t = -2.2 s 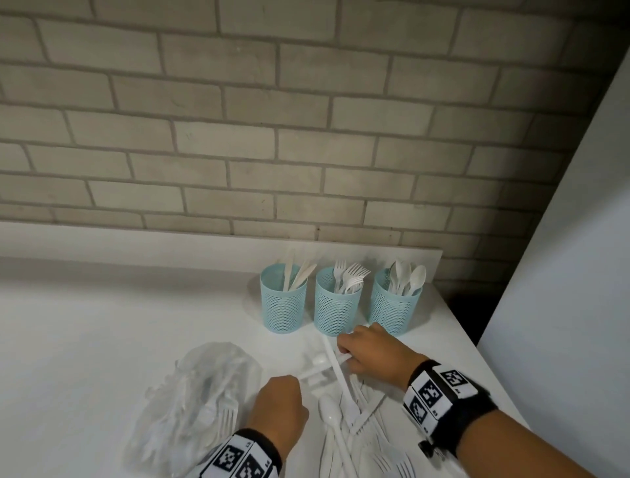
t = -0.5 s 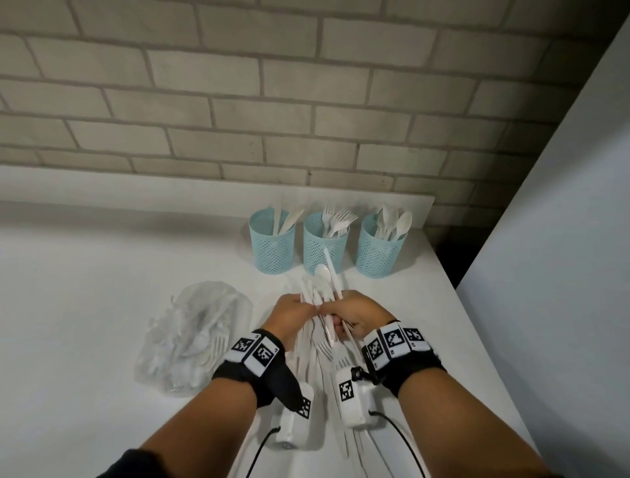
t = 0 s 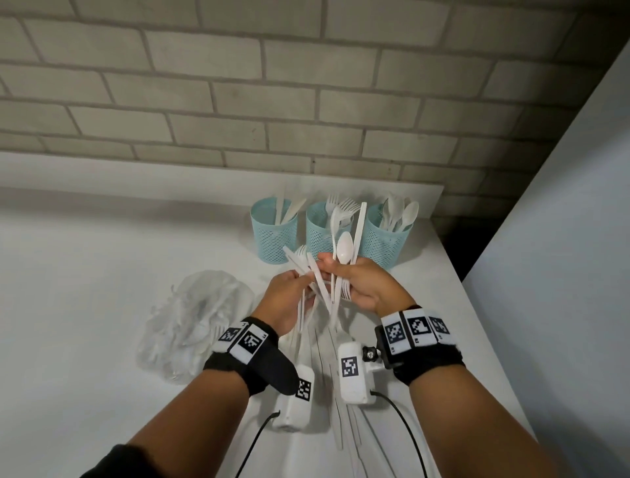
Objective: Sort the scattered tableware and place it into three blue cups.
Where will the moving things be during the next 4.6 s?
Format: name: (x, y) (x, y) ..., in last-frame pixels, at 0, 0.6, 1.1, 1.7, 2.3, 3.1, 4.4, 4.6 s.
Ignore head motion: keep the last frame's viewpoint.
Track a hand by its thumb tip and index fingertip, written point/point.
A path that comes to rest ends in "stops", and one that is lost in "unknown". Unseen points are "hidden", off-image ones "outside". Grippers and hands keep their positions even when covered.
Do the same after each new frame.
white plastic fork: (355, 246) (350, 230) (345, 225) (344, 233) (333, 246) (319, 205) hidden hidden
pair of white plastic spoons: (341, 261) (329, 235) (321, 248) (322, 245) (297, 245) (285, 237) (332, 251) (356, 231)
pair of white plastic knives: (317, 281) (317, 276) (320, 297) (321, 310) (302, 308) (299, 298) (316, 300) (314, 298)
pair of white plastic forks: (301, 276) (307, 259) (307, 261) (308, 264) (285, 262) (269, 257) (309, 265) (303, 259)
left hand: (314, 275)/(325, 274) (326, 260)/(322, 248) (331, 265)/(340, 257) (325, 259)/(330, 253) (305, 253)/(310, 249) (297, 250)/(296, 240) (330, 257)/(335, 258) (326, 252)/(330, 252)
right hand: (323, 263)/(316, 262) (322, 245)/(310, 243) (332, 225)/(312, 239) (357, 228)/(356, 199) (355, 243)/(352, 248) (335, 190)/(345, 168) (331, 212)/(328, 212) (379, 195)/(368, 187)

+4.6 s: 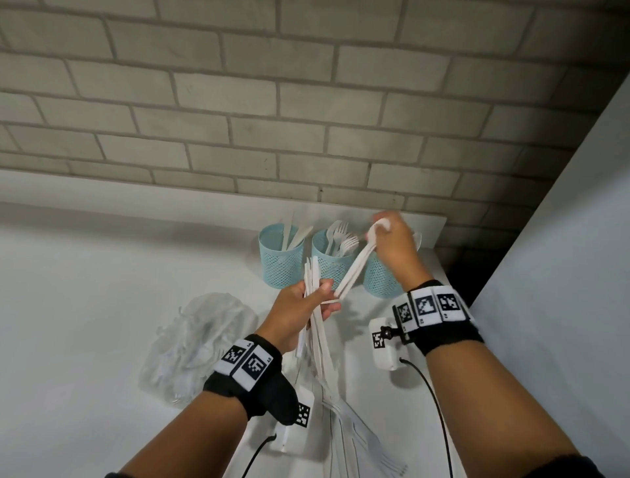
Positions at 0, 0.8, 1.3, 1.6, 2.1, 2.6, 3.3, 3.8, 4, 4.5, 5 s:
pair of white plastic spoons: (360, 260) (378, 251) (388, 246) stops
pair of white plastic knives: (317, 325) (315, 308) (299, 289) (315, 287) (323, 262) (315, 212) (294, 238) stops
pair of white plastic forks: (308, 286) (287, 304) (279, 293) (291, 295) (283, 291) (259, 289) (263, 290) (278, 293) (283, 289) (309, 276) (323, 275)
left hand: (331, 280)/(335, 280) (298, 265)/(304, 265) (275, 261)/(288, 259) (286, 265)/(295, 257) (279, 265)/(283, 263) (245, 264)/(258, 263) (264, 268)/(266, 260) (265, 268)/(271, 265) (265, 269)/(272, 261) (307, 275)/(318, 273) (322, 287)/(324, 290)
right hand: (383, 226)/(373, 218) (363, 227)/(361, 227) (328, 305)/(327, 301) (344, 298)/(341, 299) (343, 243)/(341, 245) (336, 193)/(346, 190) (274, 259)/(283, 269) (305, 305)/(304, 313) (325, 298)/(323, 296) (316, 252)/(316, 257) (322, 264)/(322, 250)

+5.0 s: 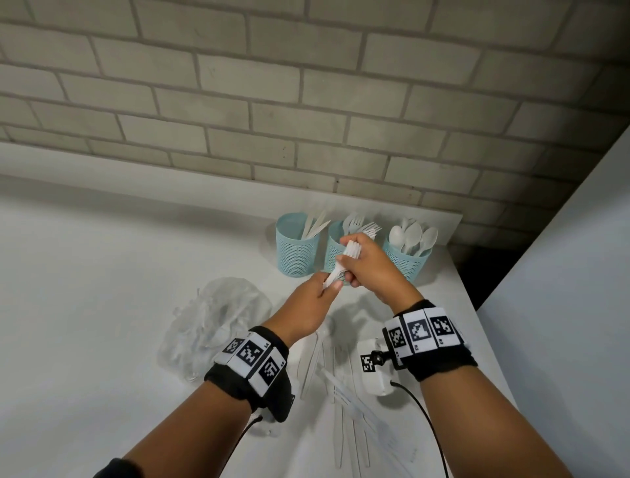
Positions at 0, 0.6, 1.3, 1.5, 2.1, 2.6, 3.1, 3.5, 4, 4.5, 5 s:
pair of white plastic forks: (341, 265) (369, 219) (344, 236) stops
white plastic fork: (372, 416) (372, 416) (362, 394) (359, 388) (352, 373) (363, 324) (360, 288) (352, 300) (349, 300) (368, 267) (370, 236)
white plastic fork: (370, 426) (370, 426) hidden hidden hidden (366, 349) (351, 300) (344, 299) (341, 289) (328, 280) (355, 257)
white plastic knife: hidden (305, 362) (310, 359) (311, 358) (315, 355) (308, 301) (327, 302) (329, 308) (324, 303) (313, 289) (326, 274)
white plastic spoon: (320, 340) (320, 340) hidden hidden hidden (317, 309) (335, 299) (325, 303) (319, 300) (310, 292) (319, 281)
left hand: (340, 277)/(340, 280) (318, 308)/(312, 313) (340, 350)/(304, 323) (340, 346)/(305, 322) (320, 337)/(311, 345) (319, 301)/(321, 306) (346, 296)/(357, 296) (344, 310)/(349, 303) (339, 298)/(350, 299) (331, 288)/(333, 285) (340, 276)/(343, 276)
right hand: (339, 254)/(339, 241) (390, 206)/(384, 192) (347, 405)/(376, 383) (332, 470)/(367, 410) (363, 390)/(368, 381) (356, 336)/(359, 343) (342, 300)/(339, 295) (346, 294)/(363, 263) (352, 299)/(347, 292) (362, 274)/(370, 283) (351, 242)/(345, 249)

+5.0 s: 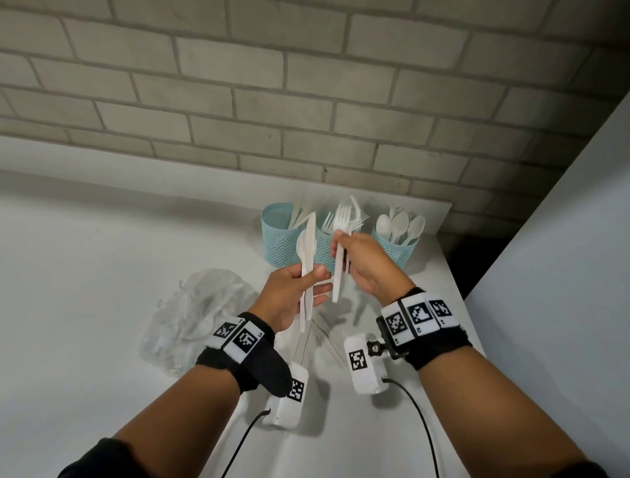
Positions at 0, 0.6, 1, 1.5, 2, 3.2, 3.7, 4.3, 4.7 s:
white plastic fork: (354, 225) (358, 190) (343, 225) hidden hidden hidden hidden hidden hidden
white plastic fork: (340, 246) (349, 199) (339, 228) hidden hidden hidden hidden hidden hidden
white plastic knife: (310, 264) (297, 239) (304, 246) (311, 260) (307, 194) (301, 219) (301, 219) hidden hidden
white plastic spoon: (303, 271) (294, 242) (296, 245) (299, 257) (272, 269) (407, 235) (413, 237) stops
bunch of white plastic knives: (325, 343) (325, 343) (325, 343) (325, 343) (325, 343) (325, 343) (319, 348) (323, 329) (332, 332)
left hand: (325, 265)/(328, 266) (296, 231)/(307, 231) (306, 248)/(314, 240) (310, 263)/(316, 249) (273, 260)/(291, 259) (311, 323)/(287, 320) (316, 370)/(293, 343) (316, 349)/(306, 342) (314, 349)/(304, 359)
right hand: (336, 231)/(329, 238) (337, 195)/(345, 185) (332, 180)/(332, 172) (311, 232)/(312, 221) (336, 165)/(327, 160) (419, 226)/(417, 221) (325, 365)/(338, 332) (321, 339)/(331, 339) (344, 326)/(337, 333)

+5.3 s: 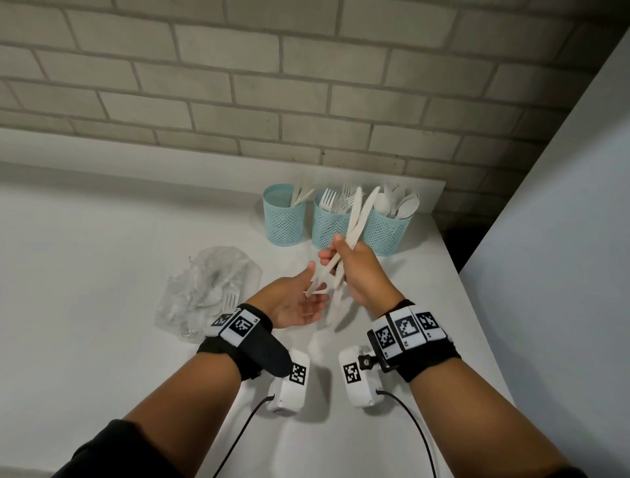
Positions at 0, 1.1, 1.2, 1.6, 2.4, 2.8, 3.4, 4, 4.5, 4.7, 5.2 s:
bunch of white plastic knives: (349, 237) (326, 233) (326, 235) (317, 246) (321, 250) (323, 246) (333, 257) (340, 248) (345, 247) stops
left hand: (318, 262)/(329, 288) (306, 252)/(338, 269) (306, 247)/(340, 267) (329, 266)/(337, 262) (320, 256)/(333, 265) (309, 256)/(317, 260) (304, 247)/(305, 258) (312, 243)/(329, 258) (319, 252)/(338, 260) (325, 252)/(346, 266) (295, 234)/(342, 274)
right hand: (335, 235)/(330, 246) (314, 217)/(307, 224) (317, 219)/(309, 231) (322, 227)/(304, 242) (335, 222)/(326, 236) (339, 236)/(350, 240) (370, 239)/(361, 259) (352, 258)/(347, 266) (351, 234)/(342, 235) (338, 227)/(337, 235) (324, 228)/(329, 235)

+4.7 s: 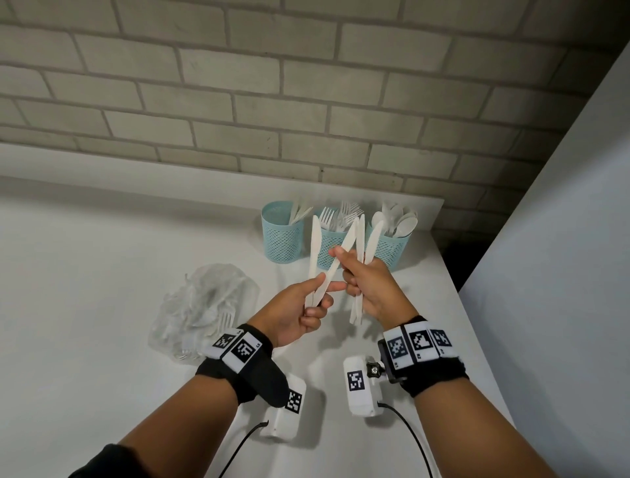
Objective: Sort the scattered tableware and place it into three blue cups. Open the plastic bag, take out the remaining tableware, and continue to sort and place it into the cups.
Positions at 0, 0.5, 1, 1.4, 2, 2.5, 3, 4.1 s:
clear plastic bag of cutlery: (203, 311) (203, 311) (203, 311) (203, 311) (203, 311) (214, 307) (213, 312) (336, 326)
bunch of white plastic knives: (343, 266) (346, 263) (345, 256) (326, 262) (319, 238) (299, 195) (292, 215) (292, 215)
left hand: (322, 272)/(343, 286) (292, 254)/(339, 294) (310, 278)/(332, 298) (301, 280)/(319, 286) (270, 264)/(272, 272) (225, 298)/(180, 280) (205, 283)/(196, 298) (344, 303)/(339, 294)
right hand: (335, 247)/(335, 255) (321, 247)/(327, 254) (340, 232)/(331, 232) (309, 239)/(310, 239) (299, 231)/(303, 236) (279, 193)/(286, 197) (284, 184)/(297, 164) (350, 270)/(356, 281)

